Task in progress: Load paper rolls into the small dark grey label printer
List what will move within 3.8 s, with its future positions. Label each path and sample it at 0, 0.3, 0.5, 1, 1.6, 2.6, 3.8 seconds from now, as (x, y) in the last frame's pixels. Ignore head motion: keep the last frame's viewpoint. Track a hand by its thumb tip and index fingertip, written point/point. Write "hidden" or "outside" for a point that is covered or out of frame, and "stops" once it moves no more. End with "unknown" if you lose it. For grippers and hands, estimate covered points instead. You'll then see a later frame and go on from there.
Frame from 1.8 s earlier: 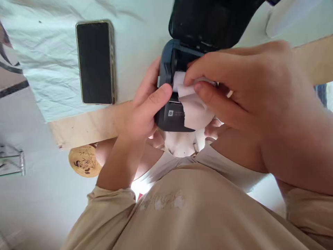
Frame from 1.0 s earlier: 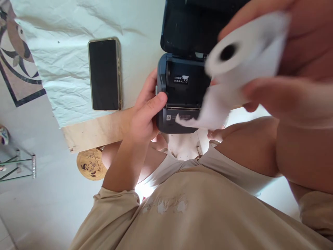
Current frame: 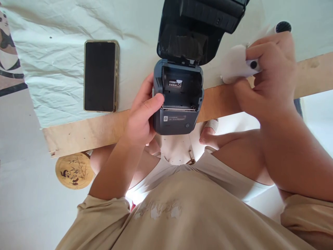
white paper roll with narrow core: (242, 66) (238, 69) (239, 68) (232, 71) (234, 70) (229, 61) (229, 61)
white paper roll with wide black core: (275, 32) (275, 32) (275, 32) (275, 32) (275, 32) hidden (231, 63)
right hand: (241, 84)/(234, 69) (227, 81)/(230, 50) (230, 82)/(230, 52) (224, 79)/(226, 60) (229, 82)/(231, 48) (236, 80)/(243, 33) (212, 78)/outside

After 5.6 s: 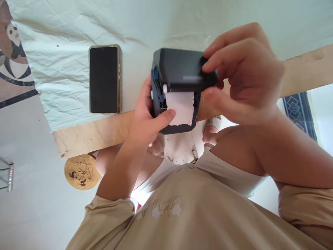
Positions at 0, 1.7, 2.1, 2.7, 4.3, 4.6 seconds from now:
small dark grey label printer: (178, 90) (177, 97) (180, 98) (177, 98) (179, 96) (180, 96)
white paper roll with wide black core: (180, 103) (177, 123) (181, 123) (179, 95) (275, 32) (263, 42)
left hand: (176, 109)/(166, 79) (148, 84)/(163, 77) (149, 80)/(172, 70) (157, 86)/(174, 82) (156, 89)/(171, 80) (158, 87)/(174, 83)
right hand: (203, 94)/(200, 73) (188, 115)/(184, 64) (196, 104)/(193, 62) (214, 63)/(203, 57) (269, 44)/outside unknown

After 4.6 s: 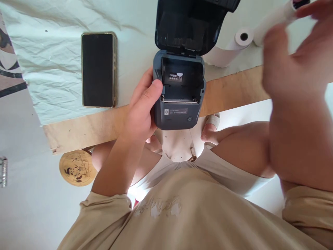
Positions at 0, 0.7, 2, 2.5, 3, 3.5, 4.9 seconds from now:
small dark grey label printer: (179, 88) (177, 88) (174, 90) (172, 90) (170, 89) (178, 91) (178, 90)
white paper roll with narrow core: (234, 46) (235, 31) (194, 79) (175, 83) (173, 87) (181, 92) (179, 119)
left hand: (155, 76)/(172, 73) (155, 77)/(174, 72) (154, 73)/(169, 74) (155, 75)/(165, 67) (175, 99)/(157, 55) (175, 112)/(162, 56) (171, 99)/(166, 65)

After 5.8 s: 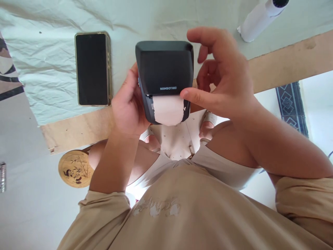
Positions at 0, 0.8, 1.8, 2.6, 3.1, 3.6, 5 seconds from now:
small dark grey label printer: (166, 82) (175, 91) (170, 85) (170, 86) (170, 87) (171, 85) (170, 88)
white paper roll with narrow core: (168, 108) (180, 87) (248, 34) (218, 47) stops
white paper roll with wide black core: (262, 19) (262, 19) (262, 19) (262, 19) (249, 27) hidden (170, 85)
left hand: (132, 67)/(156, 61) (160, 87)/(170, 63) (153, 81)/(156, 56) (152, 79)/(159, 60) (151, 80)/(159, 61) (154, 76)/(162, 61) (166, 104)/(157, 62)
right hand: (180, 98)/(186, 40) (181, 92)/(180, 89) (239, 37)/(241, 22) unknown

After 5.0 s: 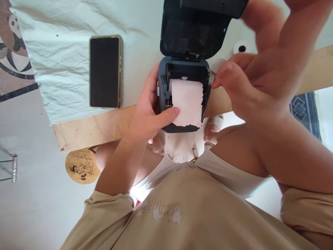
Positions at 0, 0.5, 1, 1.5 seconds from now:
white paper roll with wide black core: (187, 92) (185, 115) (186, 122) (185, 120)
left hand: (179, 110)/(171, 66) (179, 108)/(169, 65) (177, 101)/(173, 72) (179, 98)/(173, 69)

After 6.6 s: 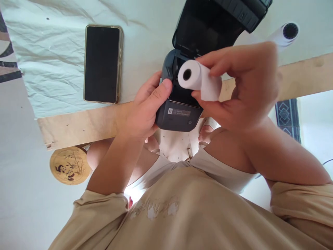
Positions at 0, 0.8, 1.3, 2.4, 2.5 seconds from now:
small dark grey label printer: (181, 94) (182, 91) (185, 92) (191, 91) (191, 91)
white paper roll with narrow core: (198, 76) (186, 90) (189, 92) (188, 119) (188, 119)
left hand: (165, 73)/(181, 74) (182, 94)/(179, 75) (183, 111)/(172, 55) (190, 110)/(180, 54) (189, 106)/(180, 58)
right hand: (196, 90)/(205, 84) (186, 113)/(193, 115) unknown

